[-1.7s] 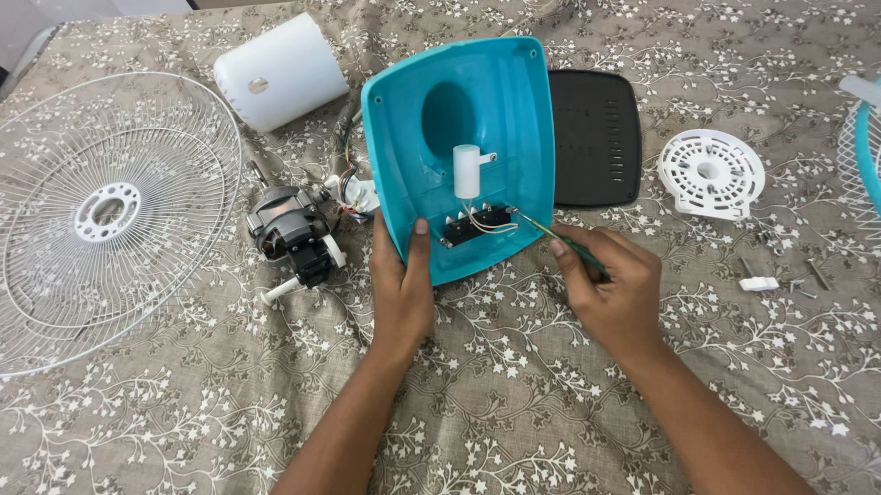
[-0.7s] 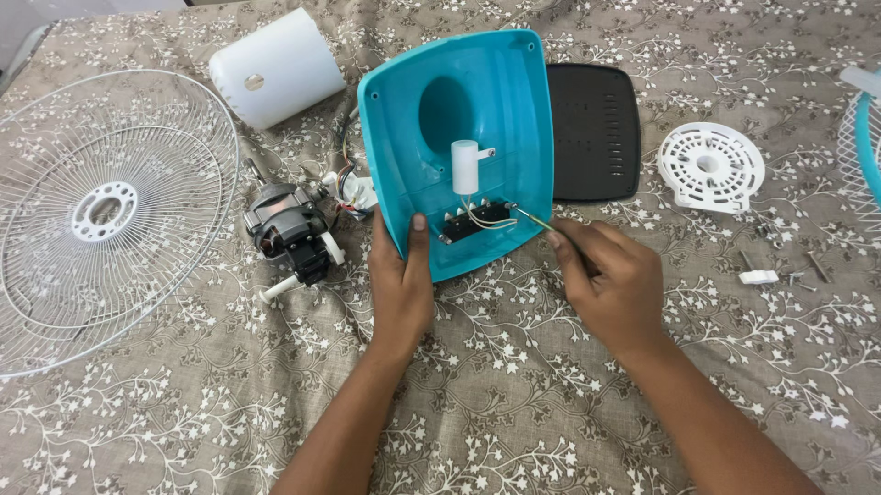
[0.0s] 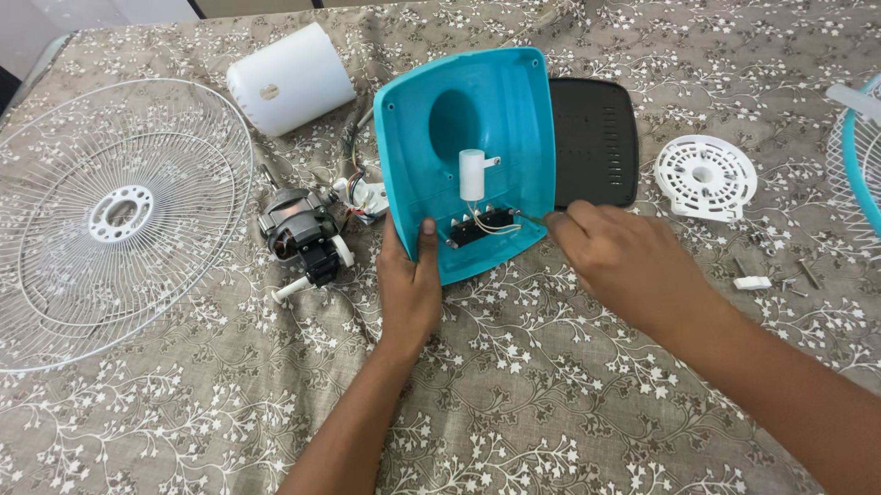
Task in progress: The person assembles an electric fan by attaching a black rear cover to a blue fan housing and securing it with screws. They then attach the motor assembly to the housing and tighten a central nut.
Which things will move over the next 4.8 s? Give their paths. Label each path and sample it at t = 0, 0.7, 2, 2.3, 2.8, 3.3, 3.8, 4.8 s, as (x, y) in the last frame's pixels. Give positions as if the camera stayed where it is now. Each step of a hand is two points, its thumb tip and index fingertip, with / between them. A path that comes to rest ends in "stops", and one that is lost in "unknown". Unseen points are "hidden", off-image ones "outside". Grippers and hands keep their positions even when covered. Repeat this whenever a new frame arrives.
blue fan base housing: (467, 161) (468, 163) (457, 172) (467, 173) (454, 173) (459, 164) (457, 164) (450, 168)
green screwdriver: (545, 223) (564, 236) (628, 328) (628, 328) (582, 258) (564, 241) (557, 237) (544, 239)
left hand: (430, 218)/(421, 202) (430, 219)/(424, 208) (437, 240)/(343, 204) (480, 240)/(472, 206) (486, 251)/(499, 228) (480, 252)/(494, 220) (481, 252)/(495, 217) (410, 214)/(417, 205)
right hand: (576, 240)/(555, 217) (550, 240)/(547, 232) (763, 322)/(762, 310) (684, 355)/(691, 335) (587, 276)/(584, 251) (566, 253)/(569, 236) (567, 254)/(567, 232) (566, 266)/(555, 243)

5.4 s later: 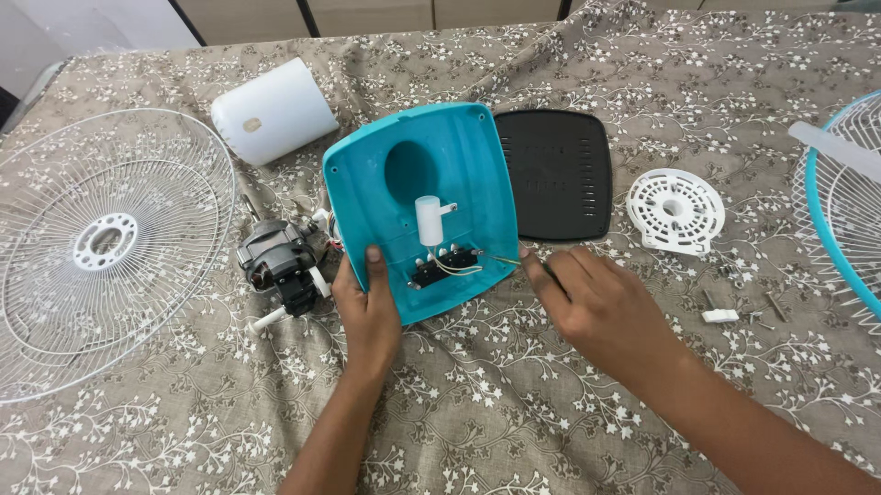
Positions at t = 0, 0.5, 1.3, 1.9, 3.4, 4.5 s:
black vented cover: (555, 176) (555, 176) (555, 176) (555, 176) (547, 176) (607, 99)
green screwdriver: (523, 264) (515, 268) (517, 265) (511, 278) (604, 367) (604, 367)
left hand: (374, 246)/(392, 253) (375, 247)/(389, 249) (378, 245)/(393, 251) (381, 244)/(392, 241) (347, 254)/(330, 224) (374, 260)/(353, 229)
right hand: (557, 283)/(532, 256) (541, 294)/(527, 268) (526, 257)/(538, 275) (521, 285)/(519, 262) (565, 251)/(567, 232) outside/(739, 5)

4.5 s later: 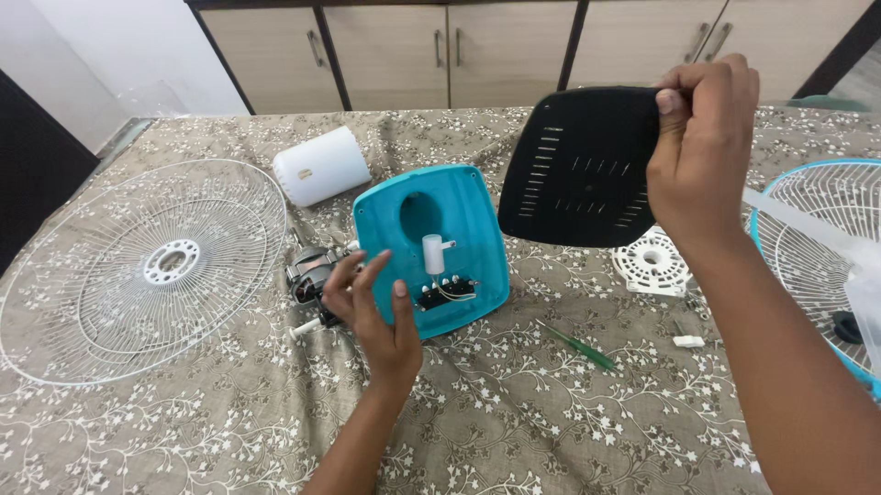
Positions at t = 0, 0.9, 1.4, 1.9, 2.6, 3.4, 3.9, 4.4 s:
black vented cover: (585, 166) (417, 227) (452, 268) (423, 316) (435, 250) (437, 255) (495, 309) (433, 252)
left hand: (400, 280)/(385, 255) (402, 314)/(404, 305) (384, 322)/(377, 296) (371, 204)/(384, 193) (381, 316)/(367, 281) (404, 332)/(367, 286) (434, 349)/(429, 330) (396, 331)/(391, 318)
right hand: (672, 94)/(667, 107) (528, 209)/(525, 177) (543, 270)/(554, 220) (509, 313)/(503, 297) (507, 295)/(501, 273) (527, 278)/(526, 259) (470, 263)/(448, 270) (499, 262)/(499, 244)

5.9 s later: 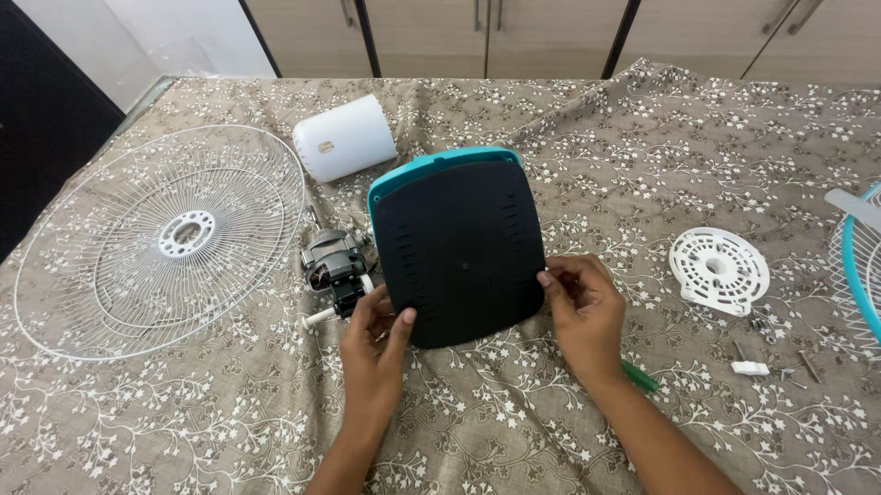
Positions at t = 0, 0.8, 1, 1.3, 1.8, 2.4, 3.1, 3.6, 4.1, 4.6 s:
blue fan base housing: (440, 162) (429, 170) (429, 169) (428, 168) (421, 167) (419, 163) (426, 159) (421, 161) stops
black vented cover: (460, 254) (468, 252) (466, 250) (468, 250) (466, 246) (458, 245) (463, 242) (464, 239) (454, 235) (482, 220)
left hand: (413, 309)/(393, 280) (458, 347)/(366, 260) (453, 342)/(369, 262) (450, 343)/(371, 259) (446, 345)/(374, 257) (407, 257)/(363, 212) (400, 198)/(395, 168) (411, 213)/(376, 174) (446, 310)/(423, 270) (462, 302)/(435, 265)
right hand: (542, 275)/(544, 263) (551, 264)/(551, 256) (548, 266)/(550, 257) (543, 267)/(552, 246) (541, 262)/(547, 227) (527, 268)/(540, 225) (520, 161)/(494, 163) (553, 218)/(556, 188) (807, 405)/(812, 383) (770, 358)/(768, 344)

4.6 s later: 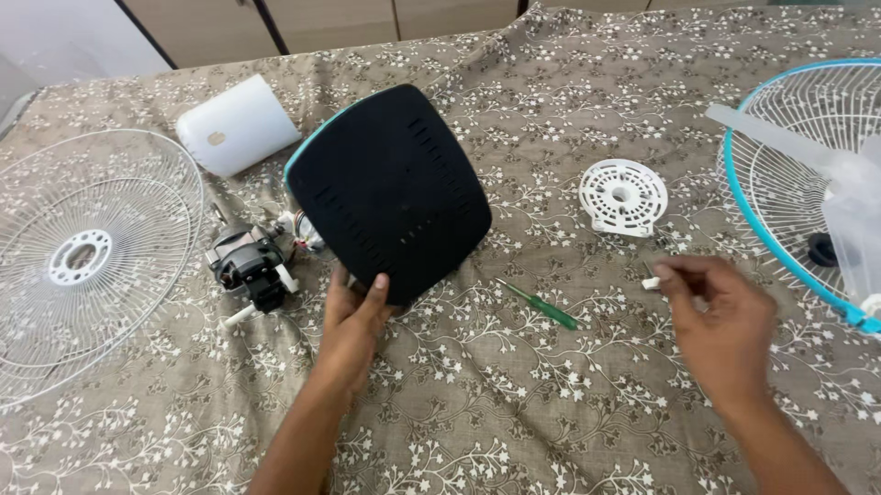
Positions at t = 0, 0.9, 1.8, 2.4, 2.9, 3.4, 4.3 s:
blue fan base housing: (311, 142) (272, 172) (298, 160) (307, 155) stops
black vented cover: (390, 193) (377, 177) (393, 178) stops
green screwdriver: (541, 305) (541, 305) (541, 305) (536, 297) (455, 304) (450, 302) (436, 293)
left hand: (382, 278)/(354, 246) (394, 268)/(360, 234) (404, 269)/(382, 241) (405, 265)/(377, 237) stops
right hand: (661, 272)/(659, 261) (422, 293)/(422, 282) (419, 294)/(425, 284) (524, 301)/(531, 292) (453, 313)/(459, 295) (451, 312)/(455, 296) (439, 308)/(460, 301)

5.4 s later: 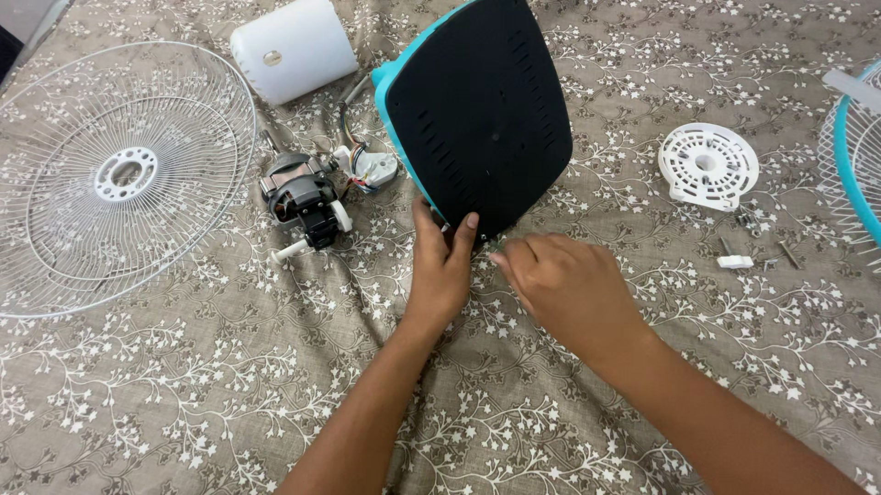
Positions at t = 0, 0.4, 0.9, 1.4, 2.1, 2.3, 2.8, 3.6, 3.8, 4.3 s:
green screwdriver: (498, 252) (508, 251) (528, 257) (512, 250) (504, 254) (498, 251) (497, 250) (503, 248) (514, 251) (502, 247)
right hand: (498, 261)/(525, 263) (513, 268)/(523, 253) (523, 268)/(528, 252) (515, 265)/(523, 250) (507, 263)/(520, 258) (504, 264)/(525, 263) (500, 261)/(523, 265) (509, 258)/(524, 264) (516, 264)/(521, 244) (518, 268)/(513, 249)

